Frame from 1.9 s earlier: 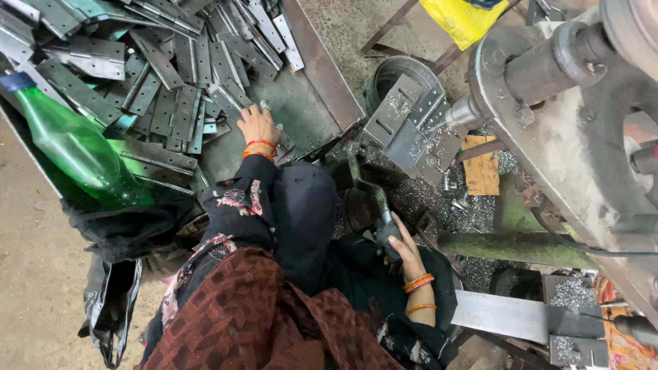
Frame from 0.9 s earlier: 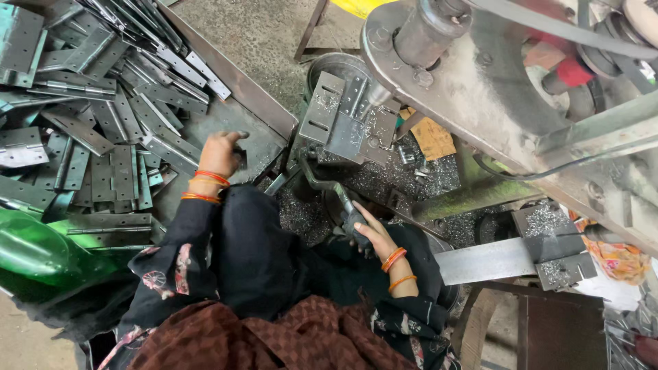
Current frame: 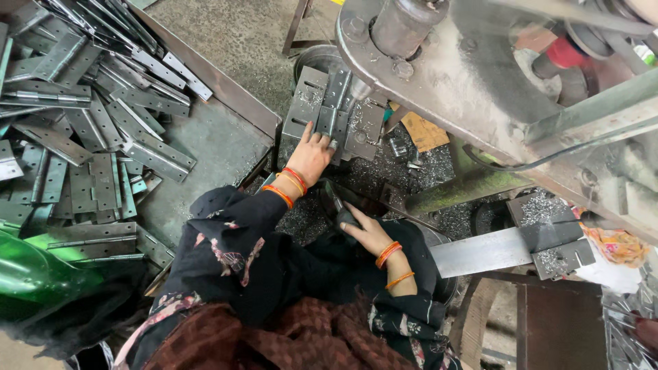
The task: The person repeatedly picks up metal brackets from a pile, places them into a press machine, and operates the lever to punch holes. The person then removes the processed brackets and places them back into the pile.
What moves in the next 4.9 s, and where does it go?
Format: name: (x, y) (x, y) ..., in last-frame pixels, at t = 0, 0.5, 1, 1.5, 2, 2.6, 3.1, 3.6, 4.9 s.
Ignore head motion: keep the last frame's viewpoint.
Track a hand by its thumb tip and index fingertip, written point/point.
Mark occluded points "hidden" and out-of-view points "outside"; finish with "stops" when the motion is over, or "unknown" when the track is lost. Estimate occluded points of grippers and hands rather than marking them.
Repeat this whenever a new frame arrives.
long steel hinge: (332, 127) (334, 121) (336, 124) (335, 124) (338, 122) (341, 120) (344, 110) stops
left hand: (324, 157)/(327, 151) (322, 151)/(327, 146) (326, 156)/(332, 150) (326, 159)/(334, 151) (327, 162)/(337, 156) (333, 153)/(330, 144) (330, 143)/(329, 137) (337, 130)/(335, 128) (335, 142)/(331, 137)
right hand: (343, 226)/(346, 203) (333, 233)/(343, 198) (329, 244)/(342, 212) (326, 237)/(342, 213) (337, 227)/(351, 206) (337, 230)/(350, 207) (325, 239)/(338, 219) (334, 233)/(347, 208) (341, 225)/(354, 202)

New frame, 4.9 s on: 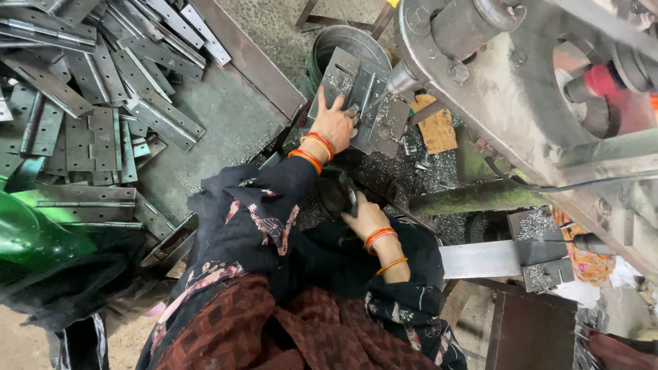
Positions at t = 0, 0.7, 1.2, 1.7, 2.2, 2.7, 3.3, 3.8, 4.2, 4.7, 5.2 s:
bent press lever with cloth-wrapped grip: (347, 191) (338, 201) (338, 197) (337, 194) (343, 195) (343, 190) (345, 190) (346, 195) (346, 195) (342, 197) (342, 202)
long steel hinge: (367, 97) (367, 93) (369, 87) (369, 79) (365, 85) (351, 124) (352, 123) (390, 128) (358, 127) (356, 118) (358, 117)
left hand: (351, 131)/(346, 124) (355, 129)/(350, 116) (353, 131)/(347, 123) (355, 111)/(352, 101) (356, 115)/(352, 101) (339, 159)/(332, 152) (341, 128)/(342, 118) (365, 106)/(366, 100) (348, 141)/(344, 124) (338, 140)/(342, 130) (341, 139)/(340, 128)
right hand: (345, 215)/(359, 194) (330, 224)/(345, 203) (330, 223)/(344, 202) (327, 221)/(345, 197) (339, 218)/(350, 198) (339, 214)/(353, 193) (345, 204)/(357, 186) (406, 152)/(412, 146) (354, 166)/(356, 150) (337, 223)/(353, 199) (333, 225)/(350, 204)

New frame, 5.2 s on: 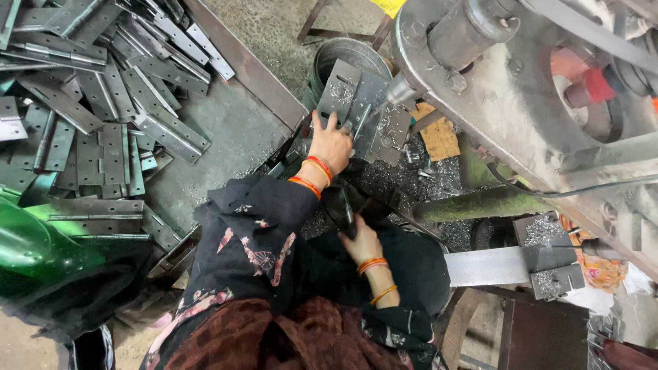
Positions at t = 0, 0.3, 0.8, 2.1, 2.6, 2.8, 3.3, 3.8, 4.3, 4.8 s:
bent press lever with cloth-wrapped grip: (347, 210) (344, 209) (348, 197) (346, 203) (344, 192) (342, 191) (340, 184) stops
long steel hinge: (360, 125) (359, 114) (364, 105) (370, 91) (365, 85) stops
folded steel hinge: hidden hidden hidden hidden hidden hidden hidden hidden (162, 165) (176, 157)
left hand: (344, 148)/(343, 137) (348, 139)/(345, 133) (353, 130)/(352, 126) (349, 124)/(347, 111) (246, 138)/(242, 125) (209, 180)/(204, 168) (132, 160)/(116, 151) (146, 167)/(123, 155) (207, 174)/(197, 155) (218, 163)/(206, 147)
right hand: (339, 233)/(356, 211) (337, 234)/(352, 212) (348, 217)/(362, 201) (340, 221)/(355, 206) (403, 193)/(378, 183) (362, 197)/(361, 183) (344, 208)/(352, 188) (341, 208)/(356, 186) (341, 208)/(352, 189) (340, 209)/(350, 191)

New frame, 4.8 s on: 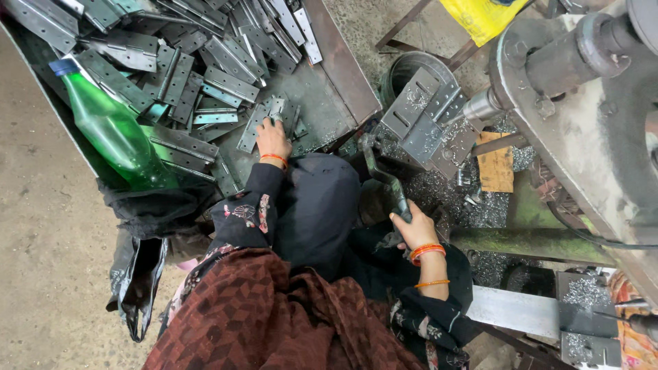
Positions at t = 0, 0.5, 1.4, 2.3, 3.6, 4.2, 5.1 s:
bent press lever with cloth-wrapped grip: (397, 191) (400, 193) (424, 193) (418, 192) stops
short steel hinge: (278, 113) (278, 113) (273, 104) (369, 109) (363, 116) (375, 125) (367, 128)
left hand: (286, 141)/(280, 124) (280, 129)/(278, 119) (263, 118)/(252, 82) (347, 123)/(345, 94) (344, 123)/(341, 101) (354, 128)/(354, 104) (346, 136)/(345, 109)
right hand: (392, 215)/(404, 201) (393, 218)/(404, 201) (405, 239)/(441, 208) (431, 251)/(436, 241) (498, 263)/(498, 261) (391, 282)/(389, 281) (361, 278)/(365, 276)

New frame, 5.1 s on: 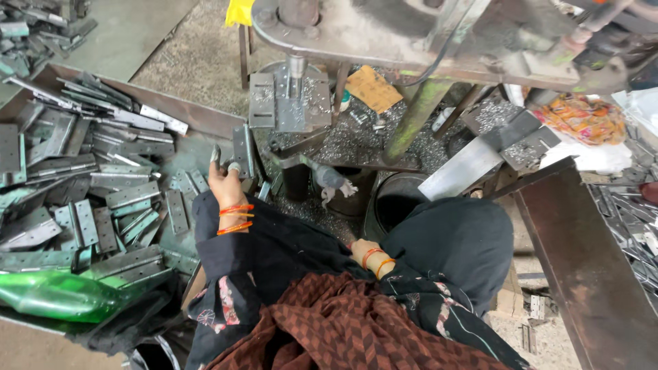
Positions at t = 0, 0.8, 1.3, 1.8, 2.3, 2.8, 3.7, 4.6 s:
bent press lever with cloth-wrapped grip: (311, 164) (311, 164) (311, 164) (311, 164) (324, 162) (317, 164) (313, 161) (313, 174)
short steel hinge: (247, 151) (232, 124) (279, 77) (277, 101) (277, 113) (295, 125) (299, 110) (296, 103)
left hand: (237, 167)/(222, 151) (208, 132)/(195, 102) (255, 75)/(251, 47) (256, 99)/(247, 81) (257, 114)/(246, 98) (284, 135)/(275, 122) (291, 135)/(292, 130) (297, 126)/(295, 122)
right hand: (349, 254)/(354, 251) (363, 196)/(365, 192) (374, 159)/(376, 153) (353, 204)/(354, 201) (325, 181)/(322, 176) (338, 176)/(333, 172) (329, 197)/(337, 174) (330, 207)/(337, 182)

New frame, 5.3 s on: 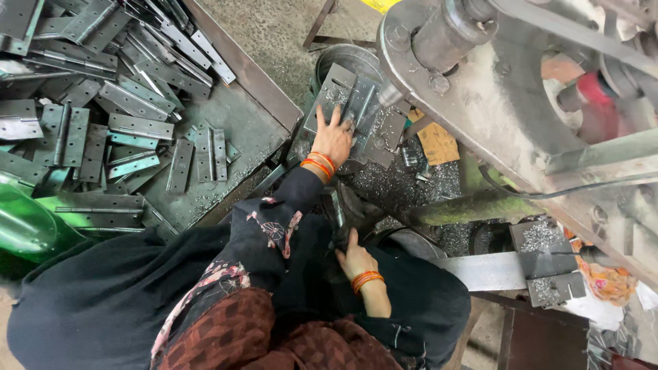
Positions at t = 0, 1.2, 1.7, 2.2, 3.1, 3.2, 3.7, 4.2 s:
bent press lever with cloth-wrapped grip: (339, 216) (353, 210) (350, 207) (350, 207) (344, 219) (348, 206) (347, 208) (346, 216)
short steel hinge: (363, 107) (354, 141) (351, 145) (362, 148) (355, 133) (353, 124) (359, 116) (362, 113)
left hand: (350, 138)/(350, 124) (335, 172)/(334, 164) (338, 153)/(337, 145) (335, 139)/(325, 109) (341, 156)/(341, 145) (345, 152)/(342, 140) (347, 141)/(346, 132) (351, 146)/(349, 134)
right hand: (337, 249)/(356, 223) (349, 242)/(368, 215) (377, 210)/(388, 193) (379, 166)/(386, 157) (338, 247)/(357, 220) (349, 236)/(364, 213) (351, 242)/(365, 216) (348, 249)/(364, 222)

